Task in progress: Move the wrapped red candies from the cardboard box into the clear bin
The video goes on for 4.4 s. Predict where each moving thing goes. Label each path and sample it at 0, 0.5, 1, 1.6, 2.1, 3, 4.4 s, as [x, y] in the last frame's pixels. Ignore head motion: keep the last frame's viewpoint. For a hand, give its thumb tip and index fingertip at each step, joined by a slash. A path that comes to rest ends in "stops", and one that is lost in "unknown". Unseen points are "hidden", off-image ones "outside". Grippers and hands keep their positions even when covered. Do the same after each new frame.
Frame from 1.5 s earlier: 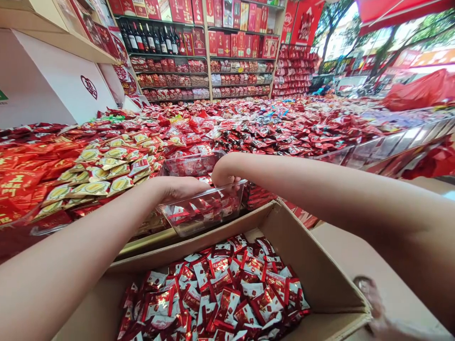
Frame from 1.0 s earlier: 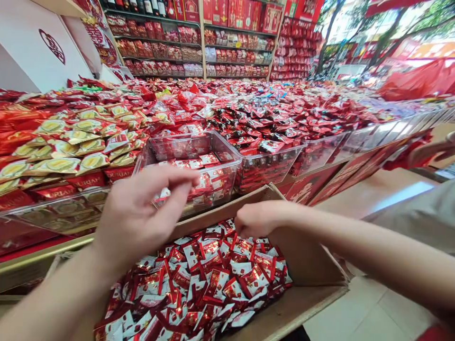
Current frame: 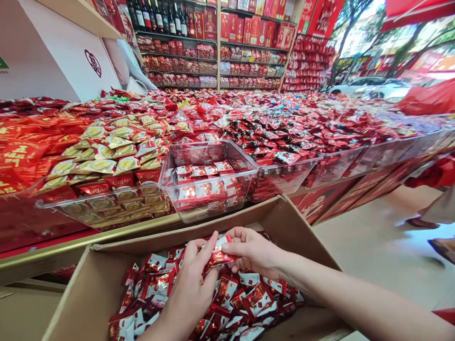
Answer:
red and white wrapped candy: [222, 250] [217, 246] [218, 247] [208, 170] [206, 171] hidden hidden
left hand: [218, 262]/[221, 234] [218, 255]/[216, 243] [211, 250]/[213, 253] [180, 207]/[188, 191] [206, 194]/[211, 194] [174, 257]/[174, 260] [188, 247]/[188, 245]
right hand: [228, 234]/[226, 241] [229, 241]/[236, 242] [228, 236]/[235, 242] [215, 167]/[211, 166] [211, 195]/[212, 189] [223, 281]/[219, 282] [210, 243]/[216, 250]

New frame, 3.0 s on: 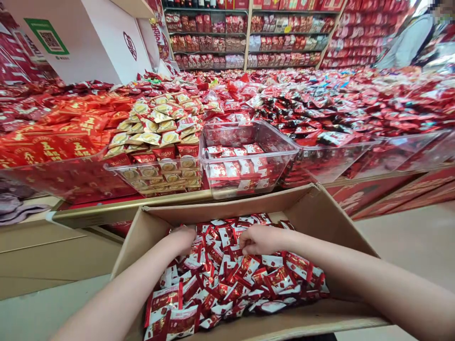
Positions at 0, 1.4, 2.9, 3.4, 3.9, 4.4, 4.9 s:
red and white wrapped candy: hidden [229, 221] [224, 124] [210, 152] [211, 152] [213, 149] [213, 149]
red and white wrapped candy: hidden hidden hidden hidden [225, 264] [229, 230] [234, 229]
left hand: [202, 225]/[201, 227] [221, 214]/[220, 214] [210, 282]/[213, 273] [203, 285]/[208, 293] [222, 253]/[221, 257] [222, 217]/[221, 223] [242, 240]/[244, 240]
right hand: [247, 251]/[243, 252] [241, 213]/[245, 221] [234, 109]/[240, 103] [221, 177]/[219, 172] [215, 175]/[219, 175] [234, 229]/[236, 217] [242, 238]/[242, 234]

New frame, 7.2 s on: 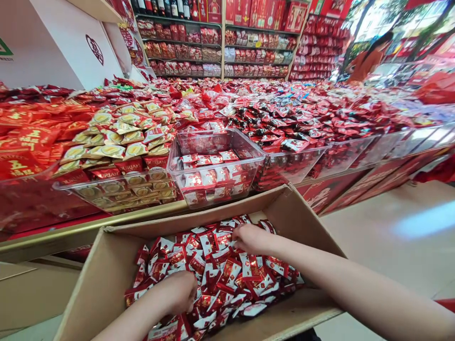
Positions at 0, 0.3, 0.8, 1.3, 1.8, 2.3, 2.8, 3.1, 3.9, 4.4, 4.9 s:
red and white wrapped candy: hidden [216, 257] [214, 248] [208, 251] [213, 251] [214, 242] [213, 249] [210, 255] hidden hidden hidden
left hand: [184, 315]/[189, 315] [204, 268]/[210, 253] [210, 240]/[210, 249] [203, 248]/[206, 236] [204, 259]/[209, 253] [208, 241]/[211, 251] [204, 244]/[200, 262] [206, 247]/[204, 266] [211, 266]/[211, 265] [205, 251]/[204, 250] [219, 235]/[211, 247]
right hand: [241, 246]/[240, 244] [226, 257]/[225, 254] [220, 244]/[226, 242] [221, 260]/[216, 251] [223, 246]/[225, 249] [217, 249]/[222, 242] [217, 238]/[223, 250] [222, 290]/[205, 253] [236, 250]/[237, 251] [236, 275]/[239, 257] [216, 270]/[219, 245]

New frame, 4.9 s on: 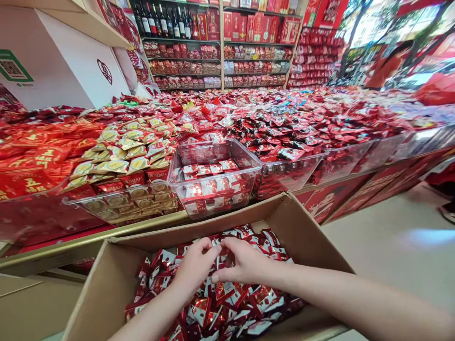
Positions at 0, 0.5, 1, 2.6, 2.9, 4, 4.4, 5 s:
red and white wrapped candy: [219, 254] [213, 248] [221, 247] [210, 238] [206, 247] [210, 164] stops
left hand: [220, 245]/[211, 257] [209, 240]/[211, 249] [218, 253]/[218, 250] [209, 248]/[209, 246] unknown
right hand: [216, 282]/[220, 255] [216, 252]/[218, 265] [218, 240]/[221, 248] [220, 255]/[212, 243] [210, 258]/[208, 261] [206, 162]/[208, 159] [228, 286]/[224, 285] [221, 247]/[225, 259]

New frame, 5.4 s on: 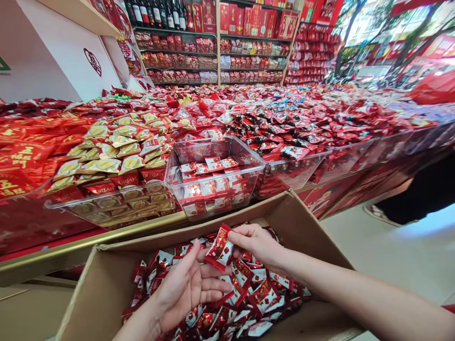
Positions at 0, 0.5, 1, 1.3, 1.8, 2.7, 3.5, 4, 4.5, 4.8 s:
red and white wrapped candy: [220, 247] [219, 256] [228, 286] hidden hidden hidden hidden hidden hidden hidden
red and white wrapped candy: hidden hidden hidden hidden [225, 255] [219, 252] [204, 146] [180, 175] [179, 176] [188, 171]
left hand: [204, 244]/[225, 253] [209, 246]/[219, 260] [206, 337]/[213, 326] [211, 295]/[208, 302] [217, 265]/[210, 272] [213, 250]/[206, 250] [205, 244]/[212, 248] [210, 251]/[213, 257] [214, 257]/[216, 260] [216, 258]/[218, 260]
right hand: [229, 235]/[226, 248] [229, 260]/[226, 253] [247, 272]/[238, 262] [250, 267]/[245, 263] [230, 248]/[235, 248] [242, 255]/[236, 246] [219, 155]/[216, 153] [186, 204]/[189, 195] [182, 202]/[187, 199] [207, 197]/[212, 190]

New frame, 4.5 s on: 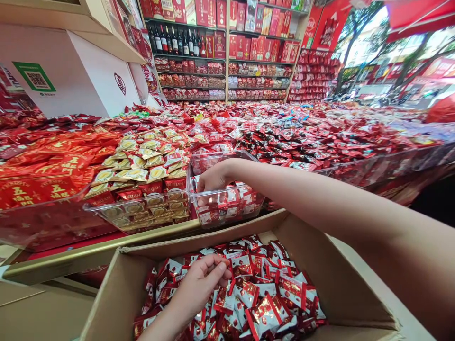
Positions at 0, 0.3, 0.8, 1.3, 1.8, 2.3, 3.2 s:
left hand: [229, 263]/[230, 267] [230, 265]/[231, 268] [230, 267]/[231, 269] [232, 270]/[231, 271] [232, 273]/[231, 273] [231, 273]/[231, 273] [222, 291]/[226, 272]
right hand: [201, 209]/[204, 206] [223, 205]/[226, 199] [219, 204]/[225, 200] [226, 210]/[227, 203] [220, 210]/[227, 204] [222, 211]/[230, 203] [248, 274]/[244, 264]

